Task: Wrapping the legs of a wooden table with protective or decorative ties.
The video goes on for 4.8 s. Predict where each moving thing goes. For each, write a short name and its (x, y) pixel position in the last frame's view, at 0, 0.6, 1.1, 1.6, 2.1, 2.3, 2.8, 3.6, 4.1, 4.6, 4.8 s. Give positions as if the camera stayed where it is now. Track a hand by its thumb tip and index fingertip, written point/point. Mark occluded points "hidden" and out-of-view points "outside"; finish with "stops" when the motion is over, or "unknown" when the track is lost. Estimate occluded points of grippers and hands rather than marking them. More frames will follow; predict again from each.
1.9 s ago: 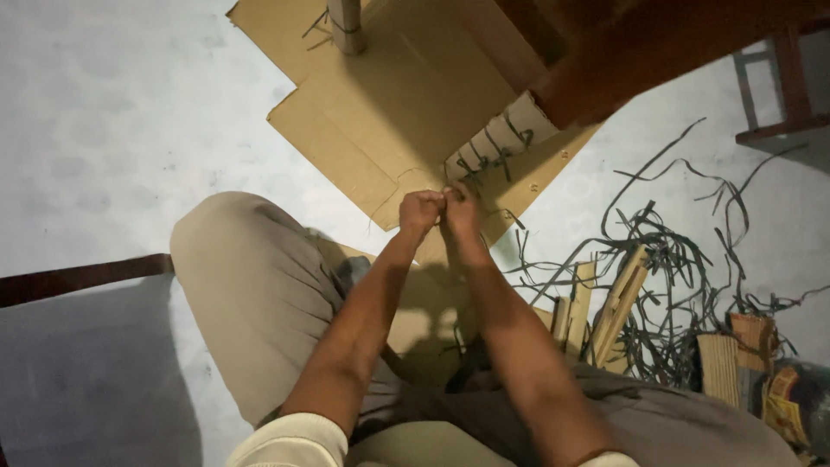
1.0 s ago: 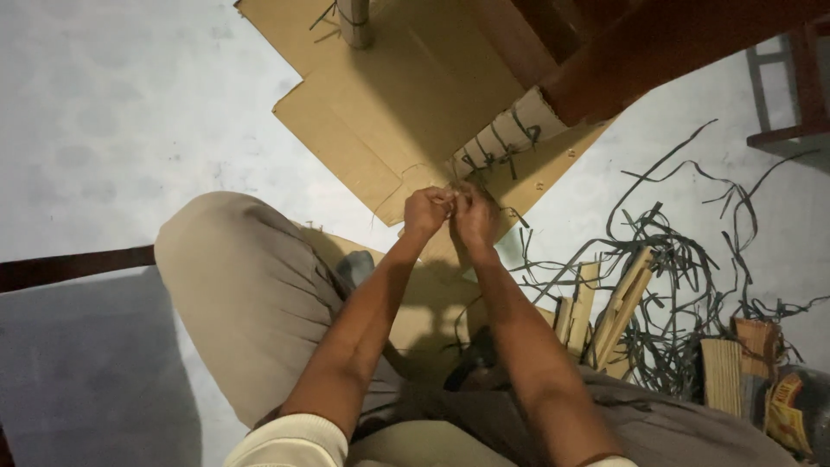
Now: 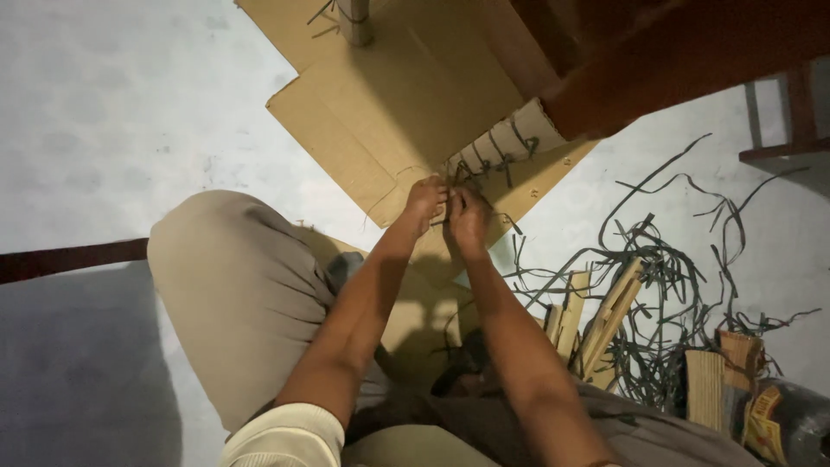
left hand: (437, 175)/(447, 183) (441, 192)/(452, 184) (434, 180)/(432, 178) (432, 181)/(432, 179) (443, 194)/(449, 193) (444, 195)/(446, 192) (434, 167)/(439, 181) (447, 189)/(446, 184) stops
right hand: (455, 192)/(456, 190) (454, 192)/(450, 193) (470, 194)/(470, 189) (473, 197)/(475, 190) (456, 194)/(454, 184) (457, 194)/(455, 186) stops

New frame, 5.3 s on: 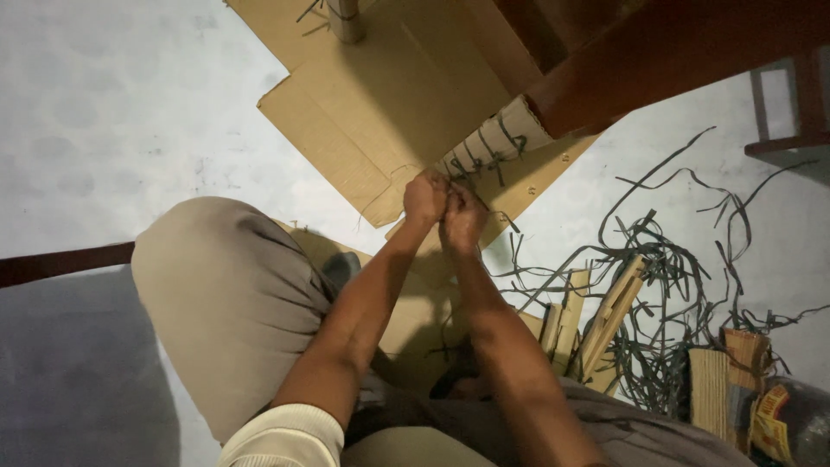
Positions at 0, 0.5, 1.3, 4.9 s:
black plastic tie: (447, 183) (444, 185) (444, 186) (478, 102)
right hand: (455, 191)/(453, 185) (453, 191)/(450, 184) (454, 193)/(454, 196) (465, 206)/(467, 205)

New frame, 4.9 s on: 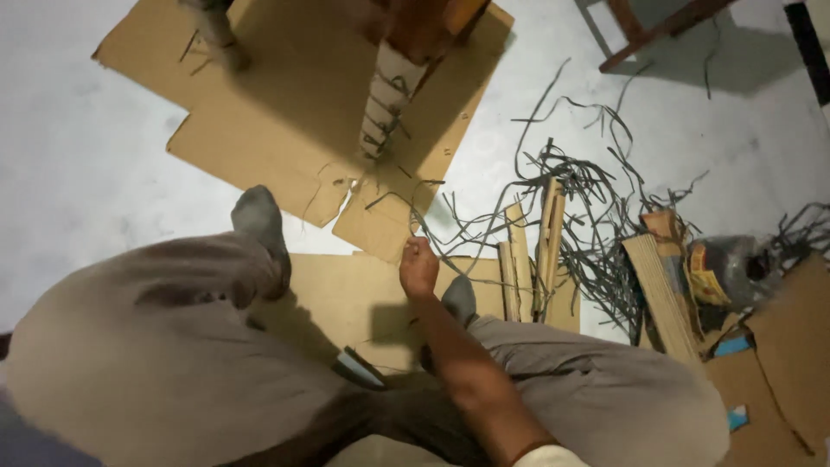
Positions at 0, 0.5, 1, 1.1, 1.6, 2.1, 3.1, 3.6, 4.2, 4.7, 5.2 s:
wooden table: (415, 23) (415, 23) (415, 23) (415, 23) (415, 23) outside outside (435, 2) (463, 49) (443, 132) (443, 132)
folded cardboard strip: (551, 240) (551, 240) (551, 240) (551, 240) (551, 240) (551, 240) (551, 240) (551, 240) (551, 240) (551, 240) (594, 307)
right hand: (408, 243)/(410, 241) (410, 222)/(411, 220) (461, 177)/(457, 167) (473, 169)/(466, 158) outside outside outside (426, 7)/(465, 32) (440, 105)/(445, 105) (496, 250)/(496, 251) (558, 317)/(560, 320)

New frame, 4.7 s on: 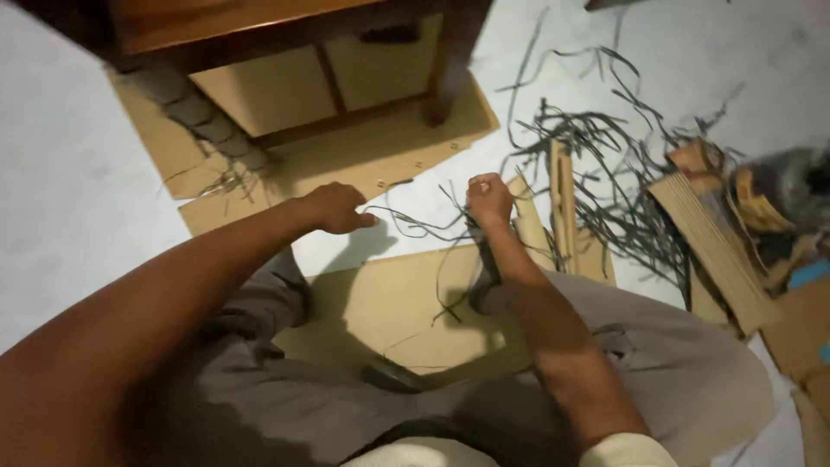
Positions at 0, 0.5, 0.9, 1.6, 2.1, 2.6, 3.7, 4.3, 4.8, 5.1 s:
folded cardboard strip: (563, 201) (581, 215) (587, 215) (600, 189) (560, 183) (545, 186) (373, 183) (346, 173) stops
left hand: (377, 219)/(355, 214) (449, 238)/(443, 223) (445, 231)/(443, 214) (436, 219)/(434, 201) (445, 206)/(450, 188) (440, 195)/(452, 173) (345, 195)/(356, 161) (312, 194)/(312, 161) (311, 189)/(309, 170) (319, 192)/(309, 173)
right hand: (474, 181)/(475, 182) (558, 240)/(563, 242) (562, 246)/(561, 244) (592, 205)/(596, 223) (570, 202)/(585, 198) (553, 197)/(552, 202) (433, 184)/(415, 152) (403, 175)/(377, 149) (402, 163)/(380, 141) (405, 171)/(394, 150)

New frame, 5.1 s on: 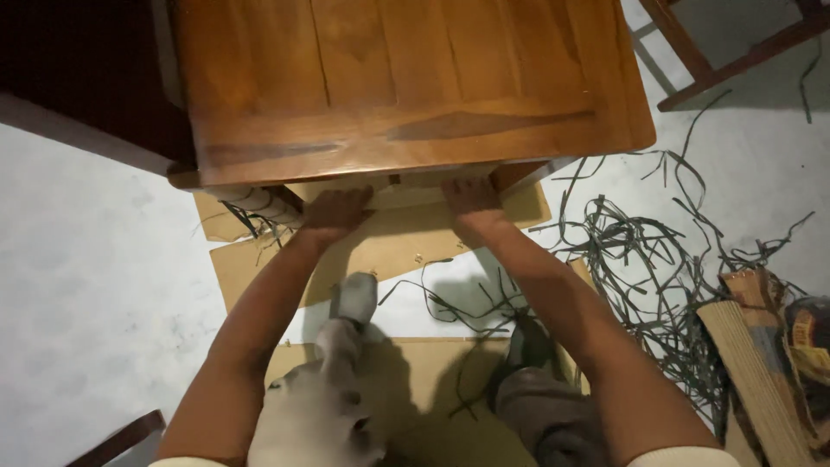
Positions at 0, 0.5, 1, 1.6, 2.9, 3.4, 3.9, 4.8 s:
folded cardboard strip: (407, 197) (409, 198) (400, 202) (400, 202) (400, 202) (403, 210) (411, 217) (408, 217)
black plastic tie: hidden hidden (477, 303) (455, 317) (468, 274) (459, 272) (469, 257) (474, 229)
left hand: (373, 215)/(367, 196) (372, 217)/(364, 193) (401, 252)/(387, 215) (465, 322)/(467, 317) (465, 282)/(467, 285) (452, 209)/(448, 200) (422, 221)/(419, 213) (476, 202)/(473, 195)
right hand: (457, 209)/(451, 188) (456, 234)/(454, 207) (551, 284)/(553, 279) (500, 292)/(499, 265) (479, 251)/(466, 251) (469, 241)/(463, 246) (476, 228)/(476, 229) (483, 239)/(478, 245)

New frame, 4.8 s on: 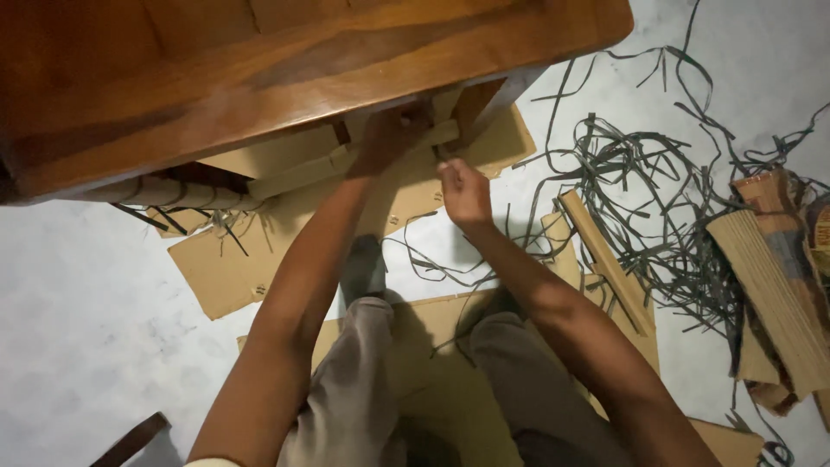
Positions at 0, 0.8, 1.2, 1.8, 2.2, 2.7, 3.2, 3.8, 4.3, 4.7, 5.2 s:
black plastic tie: (437, 153) (430, 136) (432, 137) (432, 141) (432, 143) (435, 144) (439, 153) (430, 141) (441, 141) (441, 143) (436, 146)
left hand: (431, 122)/(428, 113) (424, 140)/(428, 132) (426, 134)/(430, 130) (426, 126)/(423, 117) (426, 124)/(426, 114) (427, 125)/(427, 122) (432, 131)/(430, 124) (423, 139)/(430, 127) stops
right hand: (444, 166)/(441, 173) (434, 109)/(429, 106) (471, 162)/(459, 167) (439, 166)/(431, 154) (437, 164)/(432, 150) (446, 168)/(446, 163) (453, 172)/(453, 172) (431, 160)/(437, 157) (452, 156)/(458, 159) (446, 155)/(447, 147) (443, 154)/(436, 143)

